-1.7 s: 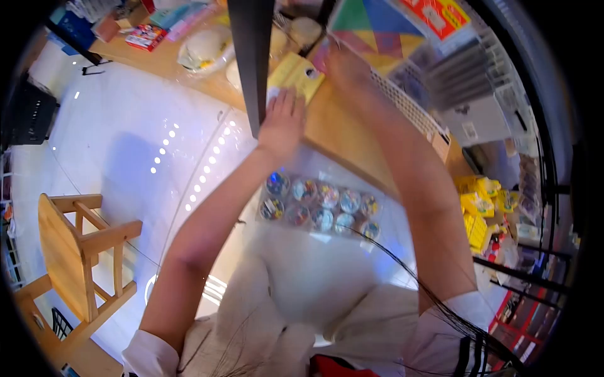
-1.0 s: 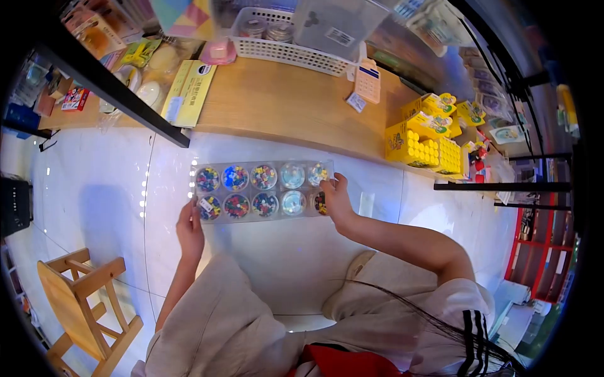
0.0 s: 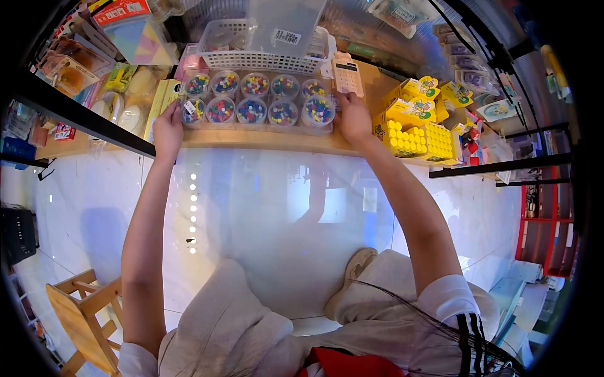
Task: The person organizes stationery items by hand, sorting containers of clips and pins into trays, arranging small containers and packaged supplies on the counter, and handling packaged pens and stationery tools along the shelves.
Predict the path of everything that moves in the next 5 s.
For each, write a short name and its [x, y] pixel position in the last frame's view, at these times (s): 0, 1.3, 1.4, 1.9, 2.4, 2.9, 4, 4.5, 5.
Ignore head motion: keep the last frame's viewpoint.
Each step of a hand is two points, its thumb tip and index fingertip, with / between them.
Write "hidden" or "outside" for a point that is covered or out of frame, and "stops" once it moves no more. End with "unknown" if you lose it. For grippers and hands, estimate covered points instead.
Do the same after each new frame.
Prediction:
pink calculator: [347, 75] [347, 75] [347, 75] [346, 91] [343, 115] [341, 120] [326, 126] hidden hidden
left hand: [178, 108]/[177, 101] [178, 113]/[178, 107] [178, 114]/[178, 108] [177, 113]/[178, 106] [175, 116]/[171, 95] [175, 118]/[178, 103] [185, 158]/[174, 130] [57, 233]/[53, 223] [82, 126]/[85, 120]
right hand: [334, 116]/[337, 95] [359, 145]/[356, 131] [348, 114]/[353, 100] [327, 87]/[348, 84] [330, 124]/[348, 113] [359, 146]/[356, 130] [315, 202]/[308, 179] [101, 210]/[97, 185] [98, 130]/[98, 96]

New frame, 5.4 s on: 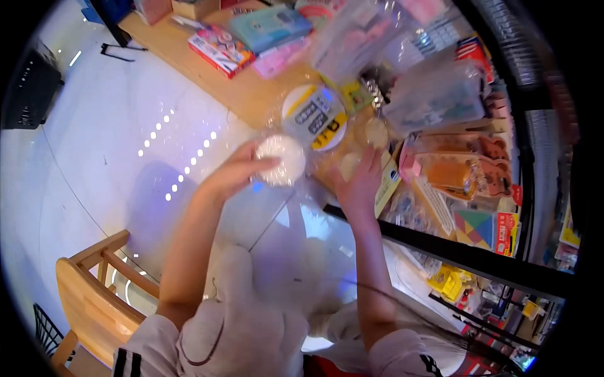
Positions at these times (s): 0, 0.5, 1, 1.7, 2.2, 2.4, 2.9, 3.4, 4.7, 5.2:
wrapped white round pack: [280, 160] [277, 181] [268, 180] [263, 163] [289, 179] [291, 183] [310, 187] [378, 192] [380, 195] [385, 197]
wrapped white round pack: [352, 168] [284, 181] [271, 179] [269, 167] [296, 184] [300, 189] [325, 194] [397, 199] hidden hidden
clear round pack with barcode label: [377, 133] [377, 133] [375, 137] [310, 174] [301, 184] [306, 188] [326, 188] [406, 194] hidden hidden
left hand: [282, 152]/[287, 136] [268, 161]/[280, 152] [253, 178]/[268, 163] [268, 172]/[241, 148] [264, 171]/[259, 154] [272, 175]/[277, 160] [303, 182]/[304, 168] [404, 179]/[391, 186] [367, 210]/[389, 185] [373, 208]/[392, 187]
right hand: [329, 172]/[366, 144] [278, 203]/[303, 155] [357, 127]/[388, 131] [334, 150]/[303, 154] [326, 163]/[311, 156] [322, 173]/[307, 162] [342, 215]/[343, 188] [439, 229]/[436, 222] [396, 188]/[391, 165] [392, 130]/[398, 113]

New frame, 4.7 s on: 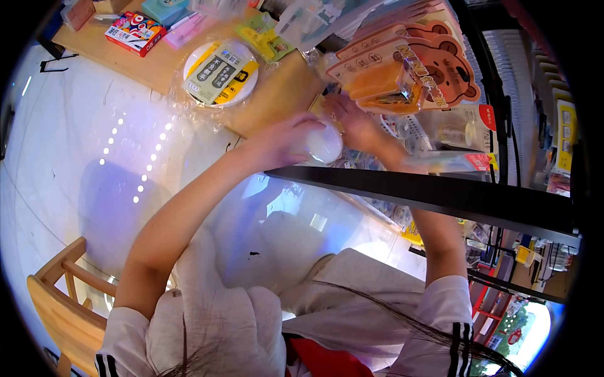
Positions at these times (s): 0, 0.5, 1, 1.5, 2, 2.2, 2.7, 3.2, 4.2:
wrapped white round pack: hidden hidden hidden hidden [338, 105] [329, 115] stops
pack of paper plates with yellow label: [220, 74] [220, 74] [220, 74] [220, 74] [220, 74] [220, 74] [217, 72] [218, 75] [253, 111]
left hand: [302, 162]/[322, 128] [308, 158]/[325, 129] [344, 124]/[339, 120] [353, 135]/[337, 124] [320, 120]/[318, 111] [275, 104]/[274, 82] [233, 102]/[226, 70] [237, 90]/[225, 56] [259, 118]/[238, 88]
right hand: [340, 136]/[329, 110] [326, 73]/[330, 55] [342, 67]/[351, 54] [380, 64]/[370, 61] [356, 104]/[357, 102] [350, 103]/[356, 92] [315, 106]/[322, 95] [346, 136]/[352, 130] [357, 139]/[373, 117]

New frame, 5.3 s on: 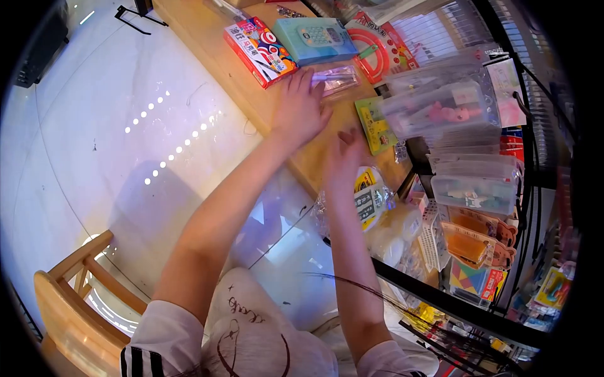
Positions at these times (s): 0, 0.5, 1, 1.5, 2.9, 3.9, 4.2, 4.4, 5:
pack of paper plates with yellow label: [363, 200] [363, 200] [363, 200] [363, 200] [368, 207] [353, 206] stops
pink packaged pen: [332, 80] [341, 79] [332, 82] [317, 102] [344, 146] [347, 151] [342, 154] [323, 173] [323, 173]
red marker box: [261, 52] [261, 52] [261, 52] [261, 52] [261, 52] [261, 52] [261, 52] [261, 52] [277, 71]
strip of metal clips: [400, 149] [400, 149] [400, 149] [400, 149] [400, 149] [398, 139] [385, 161] [386, 164] [390, 175]
left hand: [322, 106]/[322, 83] [319, 126]/[318, 109] [308, 96]/[310, 92] [318, 116]/[311, 120] [330, 147]/[332, 140] [332, 179]/[340, 162] [332, 180]/[339, 162] [301, 154]/[304, 140] [285, 106]/[289, 81]
right hand: [333, 136]/[348, 128] [324, 89]/[341, 100] [324, 98]/[339, 102] [309, 139]/[323, 129] [337, 188]/[371, 170] [401, 153]/[408, 151] [385, 165]/[392, 164] [389, 156]/[406, 155] [310, 110]/[320, 81]

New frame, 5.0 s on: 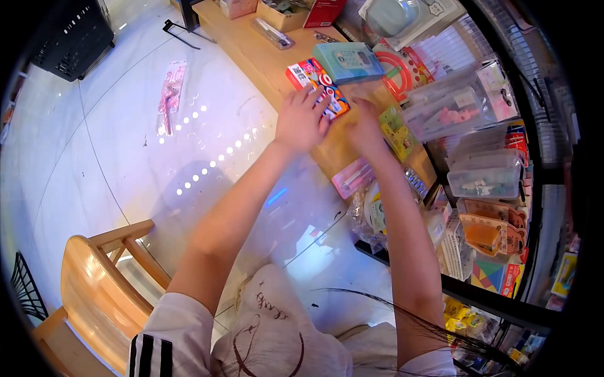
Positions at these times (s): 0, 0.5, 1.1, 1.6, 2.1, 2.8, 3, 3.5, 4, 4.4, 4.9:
red marker box: [318, 89] [328, 125] [334, 137] stops
light blue box: [348, 61] [348, 61] [348, 61] [368, 88] [365, 99] stops
clear pen case: [272, 34] [272, 34] [275, 35] [299, 62] [302, 64] [303, 80] stops
small open cardboard box of supplies: [283, 13] [283, 13] [283, 13] [283, 13] [283, 13] [283, 13] [283, 13] [255, 22] [230, 146] [249, 174] [292, 207]
strip of metal clips: hidden hidden hidden hidden hidden hidden hidden [254, 20] [254, 20] [251, 177] [326, 246]
left hand: [326, 117]/[329, 97] [322, 125]/[326, 105] [294, 57]/[298, 42] [319, 85]/[319, 74] [321, 94]/[323, 80] [304, 77]/[300, 58] [284, 80]/[277, 57] [243, 81]/[227, 69] [193, 144]/[198, 132] [224, 178]/[218, 164] [269, 209]/[264, 193]
right hand: [346, 123]/[354, 98] [329, 157]/[352, 121] [325, 72]/[334, 50] [352, 105]/[355, 79] [341, 122]/[352, 97] [327, 82]/[347, 62] [282, 32]/[290, 11] [265, 48]/[266, 44] [246, 176]/[244, 172] [269, 180]/[268, 165] [318, 254]/[327, 245]

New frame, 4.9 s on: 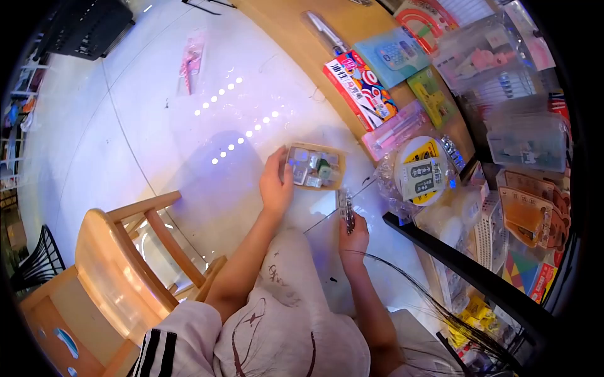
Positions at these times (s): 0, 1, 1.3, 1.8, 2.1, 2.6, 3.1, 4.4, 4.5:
strip of metal clips: [345, 209] [359, 207] stops
small dark green block: [324, 166] [364, 202] [380, 195] stops
small white plastic case: hidden [298, 155] [297, 162] [295, 163] [289, 158] [301, 175] [299, 181] hidden hidden
small translucent gray case: hidden hidden hidden [309, 172] [305, 170] [313, 178] [312, 182] [296, 170] [297, 171]
left hand: [288, 167]/[284, 149] [297, 158]/[294, 147] [298, 167]/[303, 152] [293, 165]/[294, 156] [287, 161]/[288, 152] [295, 181]/[300, 171] [294, 183]/[295, 176] [287, 167]/[291, 160] [287, 167]/[291, 160]
right hand: [341, 222]/[352, 213] [359, 209]/[373, 199] [332, 197]/[340, 183] [308, 189]/[320, 180] [304, 181]/[318, 172] [319, 185]/[321, 177] [313, 187]/[318, 181] [287, 178]/[303, 172] [289, 175]/[306, 173]

